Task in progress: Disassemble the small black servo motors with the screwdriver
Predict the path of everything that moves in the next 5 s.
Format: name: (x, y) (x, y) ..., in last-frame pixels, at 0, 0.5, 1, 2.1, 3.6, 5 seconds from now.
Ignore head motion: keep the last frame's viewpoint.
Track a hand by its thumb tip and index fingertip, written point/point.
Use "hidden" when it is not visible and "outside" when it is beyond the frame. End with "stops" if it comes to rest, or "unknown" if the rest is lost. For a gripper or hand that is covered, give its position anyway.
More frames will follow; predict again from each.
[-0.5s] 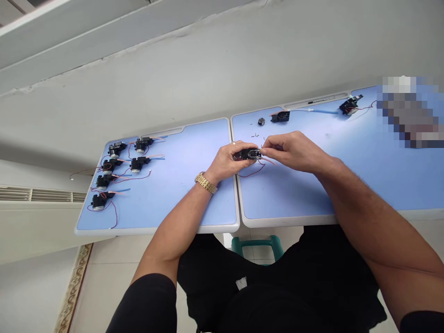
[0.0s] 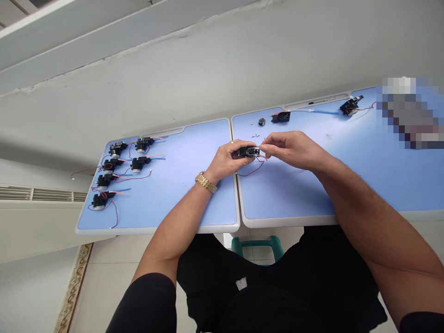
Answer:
black servo motor with red wire: (245, 153) (242, 148) (245, 151) (245, 151) (245, 151) (240, 145)
screwdriver with red and clear handle: hidden hidden hidden (306, 146) (292, 140) (279, 136)
blue, white and pink tubing: (262, 153) (260, 145) (263, 150) (266, 150) (266, 149) (258, 138)
small round black rotor: (250, 152) (247, 146) (250, 149) (250, 149) (250, 150) (243, 142)
left hand: (254, 159)/(256, 148) (252, 154)/(252, 143) (256, 157)/(256, 146) (254, 158)/(256, 146) (256, 160)/(256, 147) (252, 153)/(249, 138)
right hand: (256, 149)/(264, 156) (255, 147)/(265, 155) (250, 155)/(270, 161) (303, 102)/(292, 129) (296, 118)/(281, 137) (267, 128)/(274, 138)

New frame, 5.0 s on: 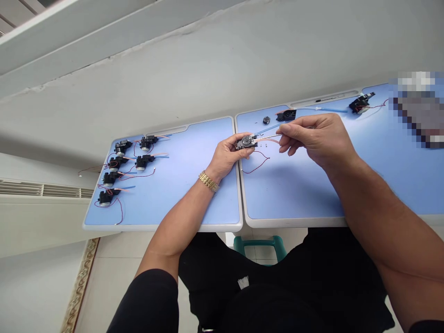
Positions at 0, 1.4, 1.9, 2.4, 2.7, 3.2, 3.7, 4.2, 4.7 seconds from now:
black servo motor with red wire: (244, 143) (254, 159) (255, 163) (255, 164) (255, 161) (253, 157) (252, 153) stops
screwdriver with red and clear handle: (284, 134) (273, 160) (274, 170) (278, 166) (278, 160) (282, 156) (284, 151) (282, 158) (283, 154)
blue, white and pink tubing: (262, 137) (266, 157) (268, 163) (264, 166) (264, 165) (261, 160) (259, 154) (261, 151) (262, 150)
small round black rotor: (247, 141) hidden hidden hidden hidden hidden hidden (255, 148) (256, 149)
left hand: (255, 152)/(253, 137) (264, 164)/(267, 157) (259, 169)/(266, 164) (258, 170)/(267, 164) (260, 168)/(265, 160) (258, 165)/(263, 156) (258, 161)/(262, 151) (261, 157)/(259, 146) (261, 159)/(261, 149)
right hand: (272, 126)/(280, 136) (266, 160)/(267, 161) (266, 167)/(272, 168) (274, 163)/(272, 166) (271, 158)/(268, 161) (266, 162)/(260, 155) (260, 164)/(267, 151) (265, 159)/(270, 164) (266, 158)/(270, 159)

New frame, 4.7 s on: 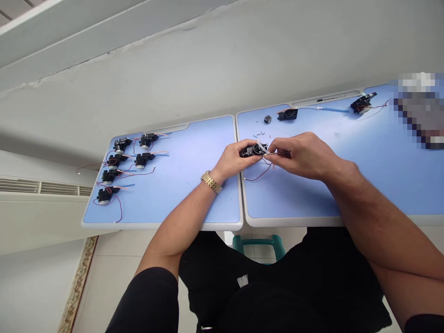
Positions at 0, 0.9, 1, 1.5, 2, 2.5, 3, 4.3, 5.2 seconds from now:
screwdriver with red and clear handle: (284, 154) (338, 115) (343, 111) (286, 148) (283, 149) (284, 149) (292, 130) (284, 151) (286, 127)
blue, white and pink tubing: (264, 149) (324, 114) (329, 111) (319, 114) stops
small round black rotor: (257, 148) (259, 150) (259, 150) (257, 148) (259, 149) (259, 148) (280, 130) (272, 126) (272, 126)

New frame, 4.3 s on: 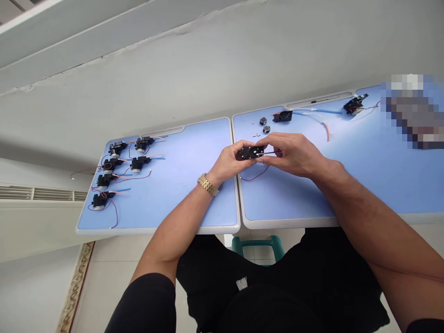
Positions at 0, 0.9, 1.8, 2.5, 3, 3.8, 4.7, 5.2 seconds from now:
screwdriver with red and clear handle: (279, 153) (280, 129) (282, 133) (279, 139) (270, 146) (275, 144) (274, 143) (277, 144)
right hand: (260, 157)/(253, 149) (276, 131)/(266, 126) (288, 120)/(286, 133) (276, 133)/(277, 143) (266, 148)/(267, 157) (277, 142)/(267, 140) (272, 143)/(269, 138) (270, 143)/(272, 143)

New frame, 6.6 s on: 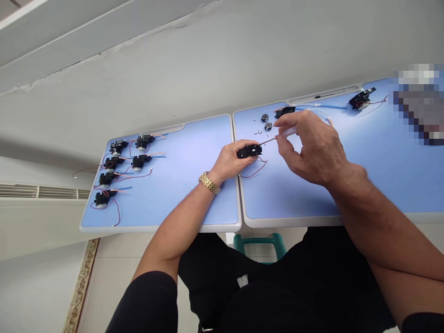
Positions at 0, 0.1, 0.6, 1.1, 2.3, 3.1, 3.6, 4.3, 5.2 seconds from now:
screwdriver with red and clear handle: (279, 136) (279, 136) (282, 138) (281, 137) (282, 136) (280, 140) (284, 135) (283, 133) (293, 125)
right hand: (281, 135)/(270, 132) (277, 137)/(271, 133) (277, 134)/(275, 134) (282, 135)/(276, 131) (283, 136)/(274, 130) (277, 139)/(268, 136) (289, 132)/(276, 131) (285, 131)/(275, 127) (295, 122)/(282, 111)

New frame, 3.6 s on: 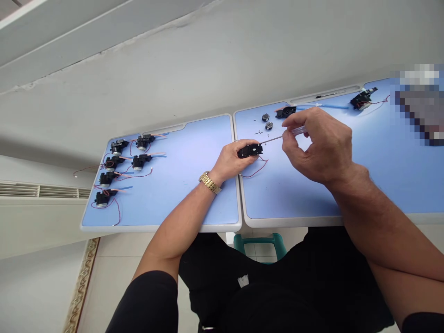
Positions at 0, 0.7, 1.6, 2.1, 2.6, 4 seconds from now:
screwdriver with red and clear handle: (285, 135) (284, 133) (294, 125) (286, 138) (282, 140) (275, 149)
right hand: (290, 132)/(277, 131) (285, 131)/(276, 127) (296, 122)/(283, 111) (287, 135)/(277, 134) (283, 137)/(274, 138) (276, 146)/(267, 150)

